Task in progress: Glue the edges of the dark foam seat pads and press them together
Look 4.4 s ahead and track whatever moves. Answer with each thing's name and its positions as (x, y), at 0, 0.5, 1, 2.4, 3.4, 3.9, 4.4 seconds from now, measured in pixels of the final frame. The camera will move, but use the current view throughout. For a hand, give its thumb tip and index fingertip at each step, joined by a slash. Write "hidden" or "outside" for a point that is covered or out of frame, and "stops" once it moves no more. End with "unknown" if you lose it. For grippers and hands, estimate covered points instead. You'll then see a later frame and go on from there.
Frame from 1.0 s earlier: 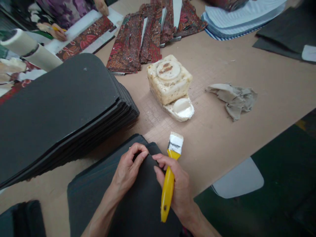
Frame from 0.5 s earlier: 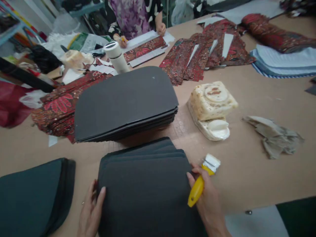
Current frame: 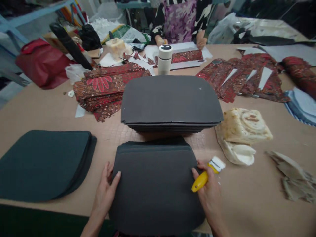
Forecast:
yellow-handled glue brush: (207, 175) (190, 175) (186, 170) (187, 187) (158, 210) (159, 213) (152, 235)
dark grey foam pad: (156, 191) (152, 194) (153, 188) (154, 185) (149, 190) (151, 186) (152, 189)
left hand: (118, 170)/(107, 161) (151, 177)/(155, 162) (137, 170)/(133, 153) (96, 185)/(96, 171) (116, 150)/(121, 151) (124, 147)/(122, 149) (124, 145)/(122, 147)
right hand: (192, 168)/(196, 166) (176, 174)/(180, 173) (172, 172)/(177, 169) (174, 187)/(175, 180) (149, 231)/(147, 215) (150, 233)/(148, 216) outside

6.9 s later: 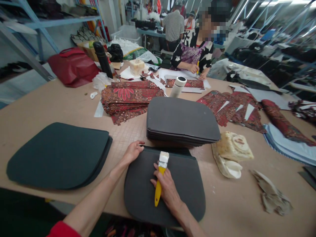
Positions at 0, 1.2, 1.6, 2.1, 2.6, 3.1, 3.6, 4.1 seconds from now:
yellow-handled glue brush: (160, 175) (153, 158) (155, 160) (158, 159) (163, 158) (167, 158) (189, 182) (188, 180)
dark grey foam pad: (165, 186) (159, 187) (156, 187) (154, 190) (154, 190) (154, 187) (161, 187) (162, 186)
left hand: (144, 148)/(145, 144) (138, 155)/(137, 145) (141, 160)/(138, 145) (139, 159)/(135, 144) (144, 159)/(145, 165) (146, 164)/(146, 160) (147, 161)/(150, 157) (150, 150)/(149, 151)
right hand: (154, 180)/(153, 176) (150, 161)/(144, 159) (150, 162)/(145, 160) (151, 159)/(148, 158) (152, 156)/(152, 155) (159, 158)/(156, 154) (178, 180)/(180, 178) (178, 179)/(179, 176)

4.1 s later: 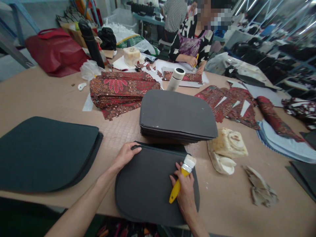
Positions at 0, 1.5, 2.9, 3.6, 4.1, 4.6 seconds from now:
yellow-handled glue brush: (182, 178) (205, 195) (202, 191) (201, 182) (203, 182) hidden
dark grey foam pad: (155, 186) (158, 182) (158, 180) (155, 184) (158, 184) (151, 190)
dark green foam pad: (45, 153) (45, 153) (45, 153) (45, 153) (45, 153) (28, 163)
left hand: (142, 148)/(142, 149) (124, 195)/(115, 180) (165, 154)/(165, 147) (118, 170)/(111, 162) (127, 177)/(119, 161) (57, 188)/(61, 180)
right hand: (172, 177)/(173, 174) (197, 192)/(197, 186) (196, 186)/(194, 179) (195, 179)/(192, 173) (196, 182)/(192, 172) unknown

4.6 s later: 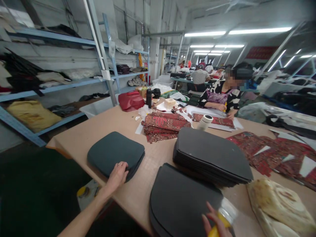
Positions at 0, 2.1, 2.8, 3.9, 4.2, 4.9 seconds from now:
yellow-handled glue brush: hidden hidden outside outside (266, 207) (195, 135)
dark green foam pad: (116, 153) (181, 196) (183, 194) stops
left hand: (128, 171)/(129, 168) (169, 216)/(177, 202) (174, 213)/(180, 197) (184, 187)/(188, 175) (210, 172)/(215, 161) unknown

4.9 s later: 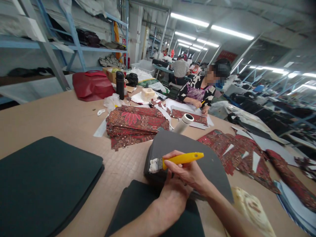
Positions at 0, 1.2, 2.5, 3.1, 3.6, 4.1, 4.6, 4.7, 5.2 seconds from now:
yellow-handled glue brush: (175, 160) (180, 121) (245, 156) (278, 216) (221, 199) (208, 185) (315, 235) (236, 197) (215, 183)
right hand: (165, 161)/(164, 159) (176, 120)/(176, 123) (239, 152)/(235, 154) (266, 205)/(258, 201) (215, 190)/(206, 189) (198, 180)/(196, 184) (281, 211)/(275, 218) (228, 189)/(220, 191) (209, 179)/(206, 184)

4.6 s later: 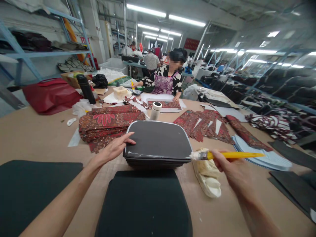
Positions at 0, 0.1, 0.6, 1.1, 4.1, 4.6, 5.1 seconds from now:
yellow-handled glue brush: (222, 155) (177, 150) (167, 147) (237, 155) hidden outside outside
dark grey foam pad: (158, 140) (158, 140) (158, 140) (158, 140) hidden (202, 228) (152, 204)
left hand: (126, 144)/(134, 133) (125, 145)/(133, 134) (126, 145)/(134, 134) (149, 151)/(154, 138) outside outside/(118, 225) outside/(98, 222)
right hand: (206, 150)/(207, 156) (170, 147)/(170, 152) (162, 146)/(163, 151) (226, 151)/(226, 158) unknown

